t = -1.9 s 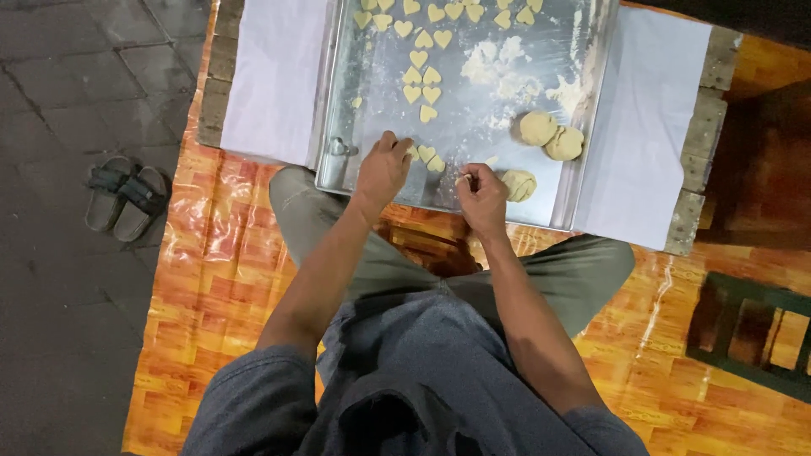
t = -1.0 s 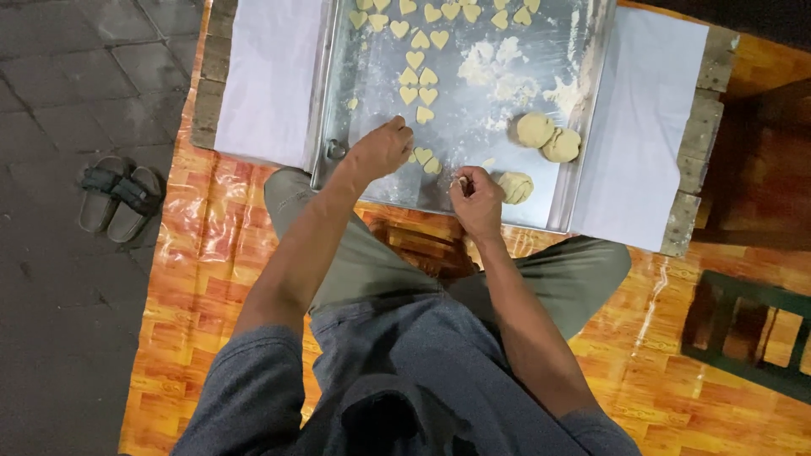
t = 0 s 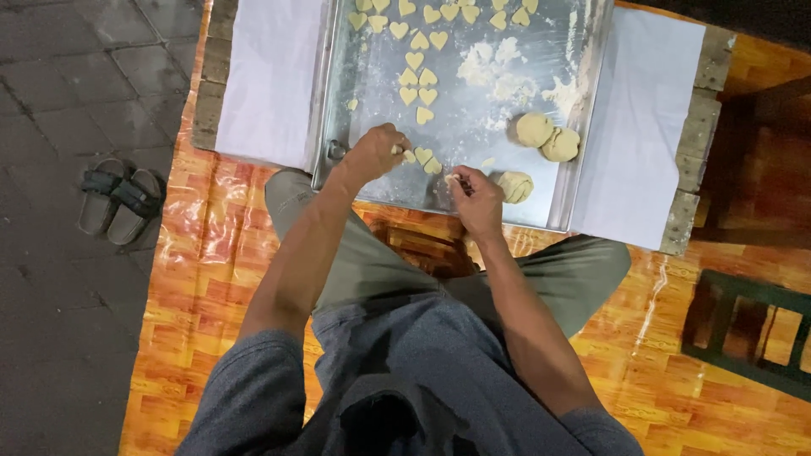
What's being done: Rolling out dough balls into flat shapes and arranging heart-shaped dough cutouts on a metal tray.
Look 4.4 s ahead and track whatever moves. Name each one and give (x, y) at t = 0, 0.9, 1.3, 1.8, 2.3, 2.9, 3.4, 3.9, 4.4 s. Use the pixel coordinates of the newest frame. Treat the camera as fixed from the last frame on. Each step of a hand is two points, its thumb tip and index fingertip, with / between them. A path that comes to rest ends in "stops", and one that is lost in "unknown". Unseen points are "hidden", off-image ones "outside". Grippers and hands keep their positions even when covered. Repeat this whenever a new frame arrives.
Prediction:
heart-shaped dough cutout: (409, 156) (419, 184) (434, 179) (442, 175) (527, 85) (549, 16) stops
heart-shaped dough cutout: (397, 149) (424, 170) (438, 181) (446, 173) (532, 82) (555, 4) stops
heart-shaped dough cutout: (452, 179) (441, 179) (446, 176) (455, 172) (539, 82) (563, 3) outside outside outside
left hand: (404, 157)/(404, 149) (425, 170)/(430, 167) (436, 182)/(436, 164) (438, 173)/(438, 159) (376, 120)/(377, 103) (385, 124)/(379, 101) stops
right hand: (454, 181)/(456, 172) (448, 174)/(455, 173) (450, 173)/(458, 172) (446, 171)/(465, 167) (531, 80)/(551, 72) (554, 9)/outside outside outside (593, 13)/(603, 14)

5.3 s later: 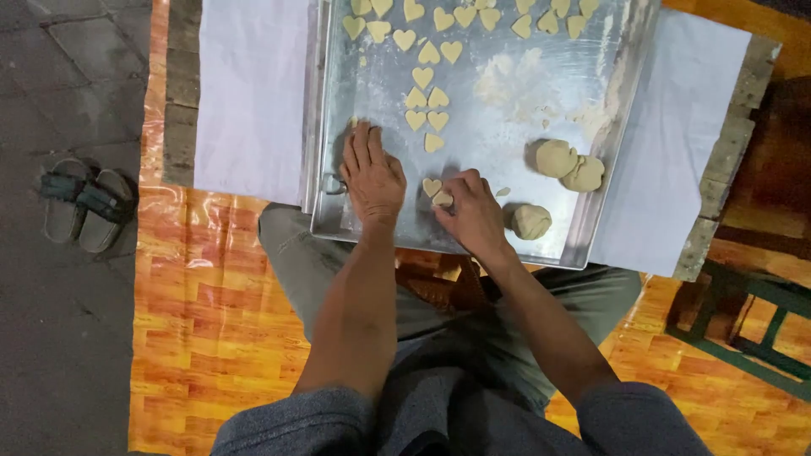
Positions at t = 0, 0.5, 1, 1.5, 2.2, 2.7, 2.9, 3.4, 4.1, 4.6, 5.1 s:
heart-shaped dough cutout: (432, 186) (432, 186) (432, 186) (432, 186) (432, 186) (429, 186) (428, 185) (419, 197) outside outside outside
heart-shaped dough cutout: (442, 199) (439, 197) (438, 199) (438, 203) (441, 195) (445, 188) (445, 187) (436, 200) outside outside outside
right hand: (437, 207)/(445, 188) (444, 201)/(445, 190) (441, 198)/(443, 193) (441, 212)/(444, 204) (434, 197)/(438, 173) (433, 193)/(440, 177) (433, 192)/(437, 181) (427, 204)/(432, 195) outside outside outside

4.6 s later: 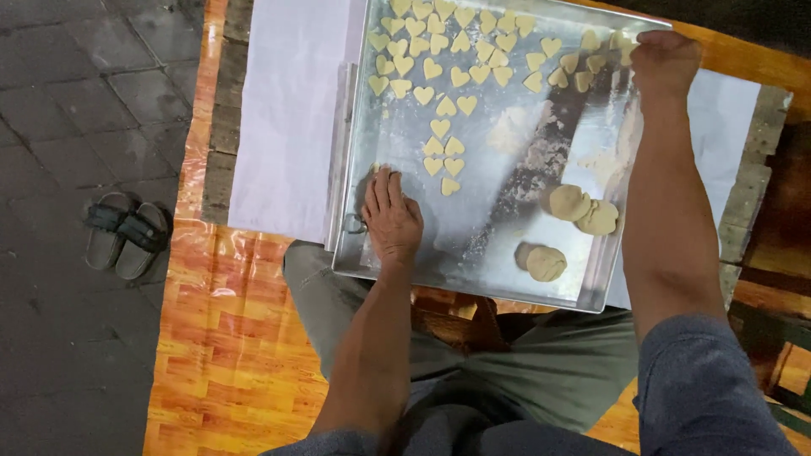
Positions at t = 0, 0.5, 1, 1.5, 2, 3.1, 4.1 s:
right hand: (644, 43)/(644, 40) (629, 54)/(623, 52) (639, 47)/(622, 51) (624, 59)/(632, 42) (446, 196)/(460, 178) (614, 247)/(616, 247) (662, 223)/(674, 218)

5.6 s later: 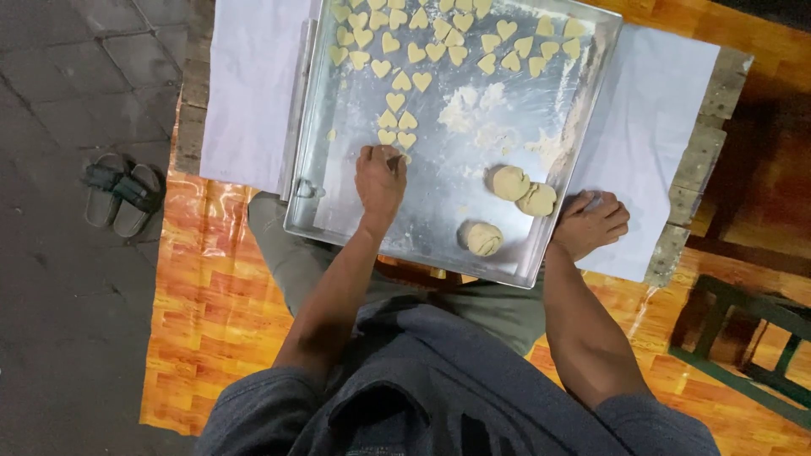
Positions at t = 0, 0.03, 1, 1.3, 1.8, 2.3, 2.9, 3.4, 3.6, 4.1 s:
heart-shaped dough cutout: (404, 158) (404, 159) (446, 147) (520, 93) (522, 80) stops
heart-shaped dough cutout: (407, 122) (407, 122) (407, 122) (407, 122) (407, 122) (407, 122) (411, 117) (410, 122) (451, 111) (550, 88)
left hand: (401, 161)/(394, 155) (402, 161)/(395, 156) (443, 143)/(440, 134) (515, 92)/(518, 88) (477, 88)/(476, 66) (408, 125)/(402, 111) (406, 125)/(402, 119) (413, 125)/(410, 122) (450, 112)/(450, 105) (520, 79)/(532, 54)

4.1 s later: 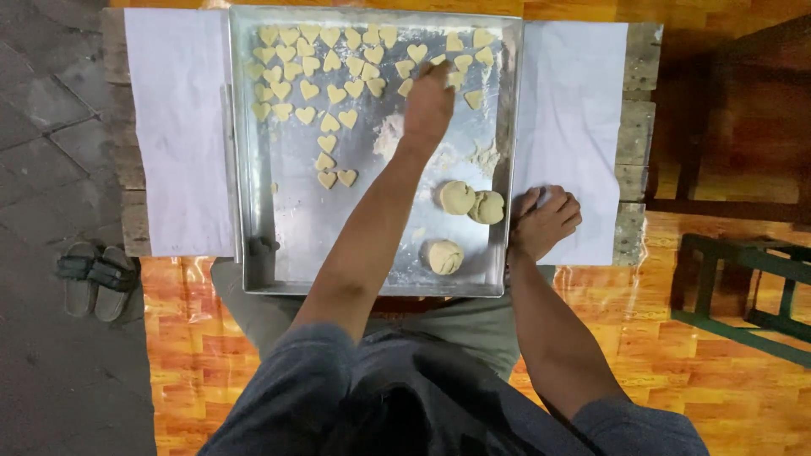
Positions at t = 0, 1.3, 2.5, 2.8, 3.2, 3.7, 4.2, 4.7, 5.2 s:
heart-shaped dough cutout: (327, 179) (328, 180) (366, 111) stops
heart-shaped dough cutout: (324, 162) (324, 162) (324, 162) (324, 162) (324, 162) (331, 167) (390, 105) stops
left hand: (443, 98)/(448, 72) (326, 185)/(323, 183) (326, 169)/(314, 160) (322, 169)/(316, 156) (323, 164)/(318, 156) (329, 166)/(326, 162) (384, 107)/(385, 96) (321, 162)/(303, 148) (326, 146)/(316, 140)

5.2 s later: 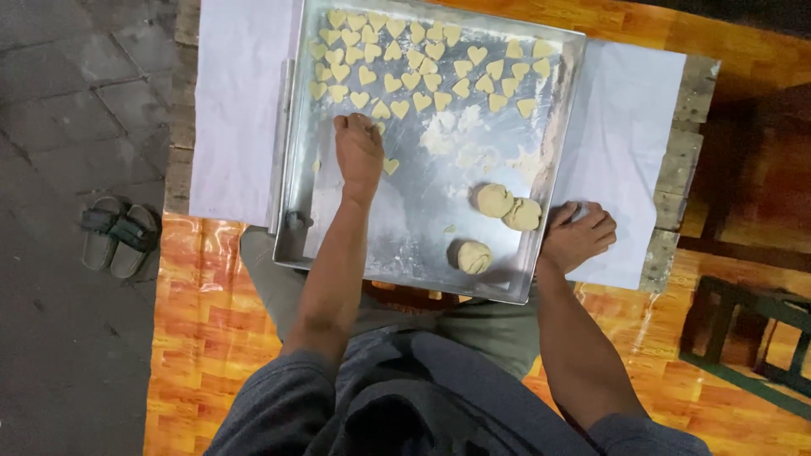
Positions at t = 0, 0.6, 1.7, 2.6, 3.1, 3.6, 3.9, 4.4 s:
heart-shaped dough cutout: (378, 128) (379, 129) (461, 67) stops
heart-shaped dough cutout: (390, 166) (390, 166) (390, 166) (390, 166) (393, 164) (432, 82) (494, 26) hidden
left hand: (375, 130)/(367, 123) (383, 126)/(382, 125) (393, 130)/(388, 109) (389, 173)/(380, 155) (387, 169)/(385, 168) (422, 87)/(423, 90) (487, 40)/(494, 31) (496, 87)/(516, 64)

